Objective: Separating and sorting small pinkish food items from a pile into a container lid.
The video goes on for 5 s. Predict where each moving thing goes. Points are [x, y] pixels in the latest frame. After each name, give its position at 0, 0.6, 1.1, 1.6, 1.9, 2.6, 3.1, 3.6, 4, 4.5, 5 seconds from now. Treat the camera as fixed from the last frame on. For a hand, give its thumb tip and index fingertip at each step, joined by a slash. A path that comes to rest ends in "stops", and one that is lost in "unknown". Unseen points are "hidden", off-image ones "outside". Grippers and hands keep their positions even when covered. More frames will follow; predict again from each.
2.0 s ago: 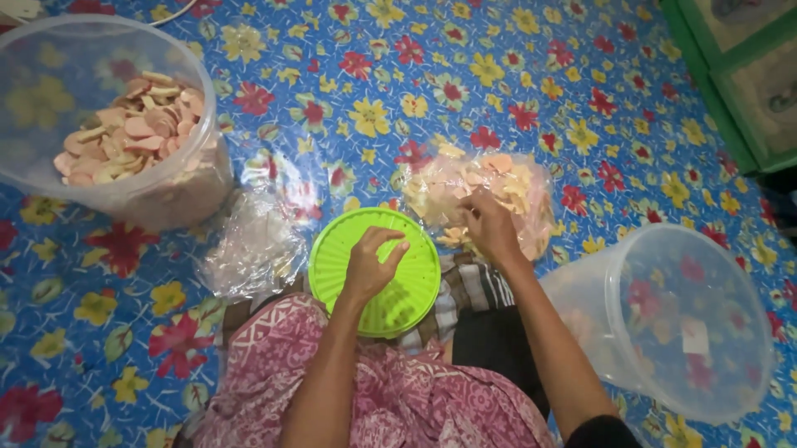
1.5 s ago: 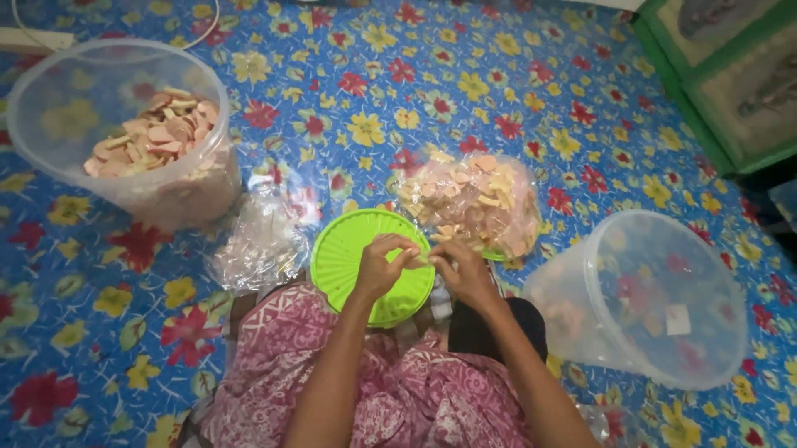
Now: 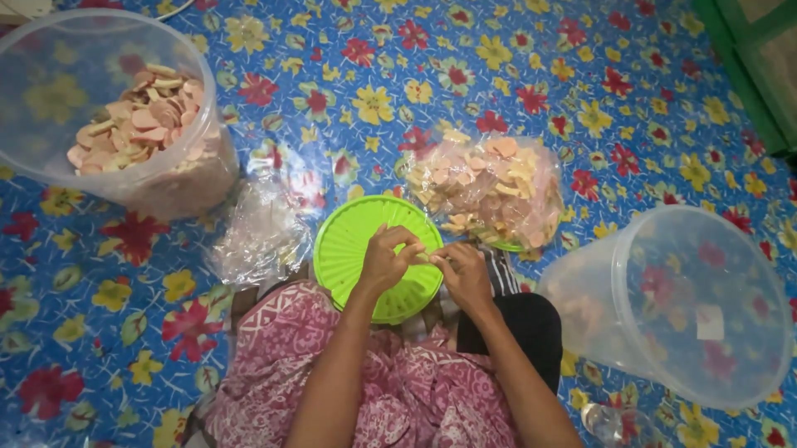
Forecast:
small clear snack packet: [421, 256] [443, 262] [717, 274] hidden hidden hidden hidden hidden hidden hidden hidden
small clear snack packet: hidden hidden hidden hidden hidden [481, 184] [440, 246] [439, 272] [437, 269] [431, 261] [427, 254]
left hand: [424, 246]/[421, 248] [413, 237]/[420, 240] [405, 244]/[409, 246] [406, 243]/[408, 244] [411, 241]/[410, 238] [413, 242]/[410, 239] [418, 241]/[414, 227] [442, 263]/[439, 262] [430, 253]/[428, 256] [431, 251]/[430, 252] [423, 239]/[419, 243]
right hand: [430, 258]/[431, 259] [464, 270]/[464, 269] [767, 296]/[764, 286] [678, 276]/[686, 259] [518, 233]/[518, 220] [479, 194]/[484, 187] [458, 244]/[454, 236] [442, 269]/[440, 264] [450, 272]/[452, 269] [433, 261]/[432, 257] [439, 257]/[441, 257]

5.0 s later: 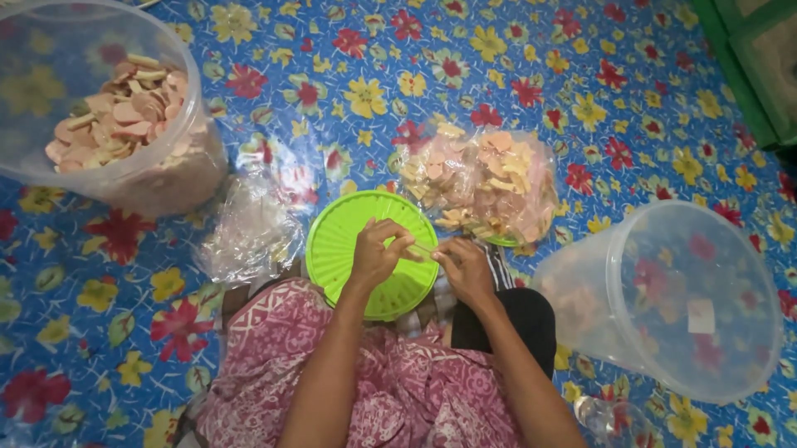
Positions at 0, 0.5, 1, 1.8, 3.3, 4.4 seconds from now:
small clear snack packet: [420, 251] [426, 262] [429, 276] [679, 290] hidden hidden
left hand: [415, 237]/[412, 240] [427, 251]/[425, 253] [424, 253]/[422, 258] [394, 237]/[401, 248] [418, 245]/[416, 233] [421, 254]/[418, 254]
right hand: [432, 255]/[434, 254] [428, 262]/[427, 259] [448, 276]/[449, 275] [712, 294]/[724, 282] [432, 246]/[430, 244] [430, 268]/[431, 263]

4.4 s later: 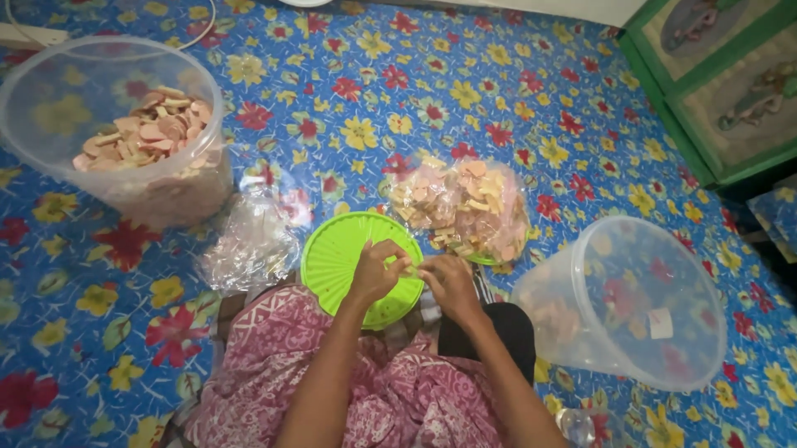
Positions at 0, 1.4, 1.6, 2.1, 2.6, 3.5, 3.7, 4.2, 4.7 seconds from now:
small clear snack packet: [412, 270] [627, 266] hidden hidden hidden hidden hidden hidden hidden
small clear snack packet: hidden hidden hidden hidden [494, 185] [415, 244] [410, 265] [412, 275] [413, 280]
left hand: [411, 259]/[408, 260] [386, 243]/[393, 240] [388, 244]/[393, 243] [390, 240]/[394, 238] [393, 241]/[395, 238] [408, 245]/[404, 231] [409, 252]/[410, 250] [415, 258]/[410, 262] [417, 267]/[413, 265]
right hand: [419, 274]/[420, 270] [668, 287]/[668, 274] [658, 300]/[669, 285] [526, 228]/[528, 219] [504, 185]/[510, 182] [426, 241]/[424, 236] [416, 258]/[415, 251] [429, 271]/[430, 269] [423, 278]/[422, 270]

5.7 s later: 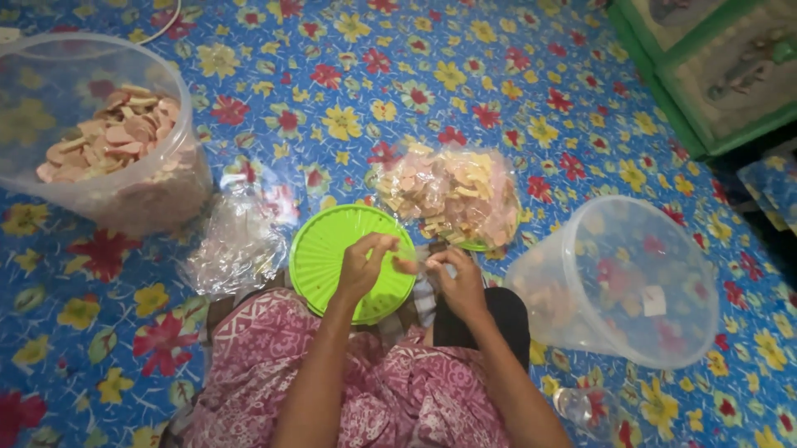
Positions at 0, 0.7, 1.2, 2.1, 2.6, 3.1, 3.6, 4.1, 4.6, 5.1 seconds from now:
small clear snack packet: hidden hidden hidden [489, 158] [409, 239] [407, 273] [400, 272] [395, 264] [393, 262] [440, 258]
left hand: [391, 237]/[398, 243] [384, 245]/[388, 245] [382, 237]/[384, 235] [388, 240]/[386, 236] [387, 241]/[378, 220] [407, 261]/[406, 257] [399, 255]/[396, 254] [395, 251]/[393, 249] [390, 243]/[389, 245] [376, 240]/[383, 240]
right hand: [429, 261]/[430, 262] [655, 282]/[657, 272] [512, 213]/[510, 205] [499, 170]/[498, 169] [438, 236]/[436, 235] [413, 268]/[407, 262] [410, 271]/[412, 269] [401, 262]/[400, 257] [410, 262]/[411, 261] [471, 264]/[471, 266]

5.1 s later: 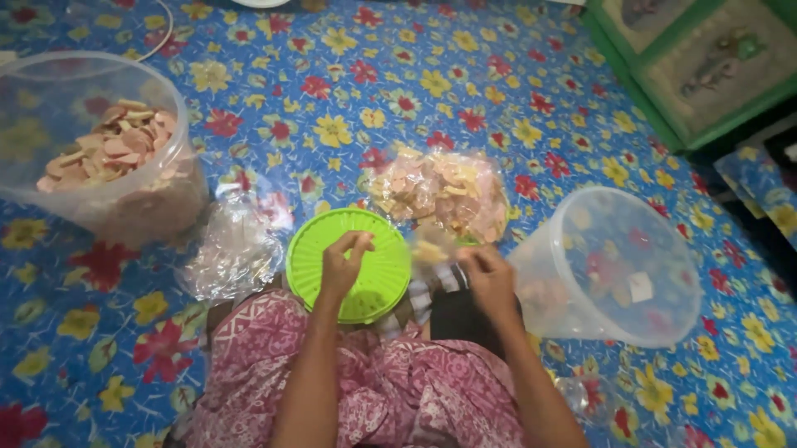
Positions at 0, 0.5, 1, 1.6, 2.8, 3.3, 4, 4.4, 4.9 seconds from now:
small clear snack packet: [430, 250] [638, 244] hidden hidden hidden hidden hidden hidden hidden
small clear snack packet: hidden hidden hidden [485, 182] [400, 271] [386, 261] [387, 256] [389, 254] [528, 234]
left hand: [367, 236]/[374, 236] [368, 242]/[373, 243] [374, 241]/[375, 242] [375, 237]/[374, 236] [404, 257]/[405, 255] [383, 244]/[381, 245] [387, 242]/[386, 242] [382, 239]/[380, 239] [367, 240]/[372, 231]
right hand: [460, 255]/[459, 257] [673, 254]/[670, 250] [548, 221]/[549, 210] [487, 187]/[490, 188] [404, 264]/[402, 260] [400, 260]/[399, 258] [394, 254]/[392, 251] [405, 253]/[406, 253] [562, 237]/[558, 237]

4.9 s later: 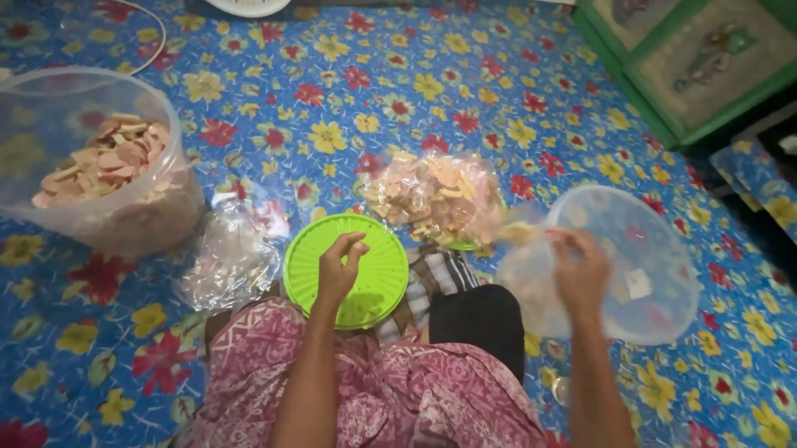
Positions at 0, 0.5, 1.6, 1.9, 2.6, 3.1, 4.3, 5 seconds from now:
small clear snack packet: hidden hidden [476, 228] [425, 248] [398, 269] [395, 272] [386, 265] [606, 234]
left hand: [362, 243]/[366, 234] [365, 249]/[370, 242] [374, 246]/[376, 240] [381, 247]/[379, 236] [401, 261]/[400, 260] [389, 253]/[388, 255] [382, 246]/[382, 247] [379, 250]/[383, 247]
right hand: [554, 235]/[550, 235] [623, 262]/[634, 245] [475, 227]/[485, 221] [435, 247]/[438, 239] [403, 264]/[401, 259] [406, 267]/[407, 262] [406, 260]/[404, 262] [652, 234]/[646, 226]

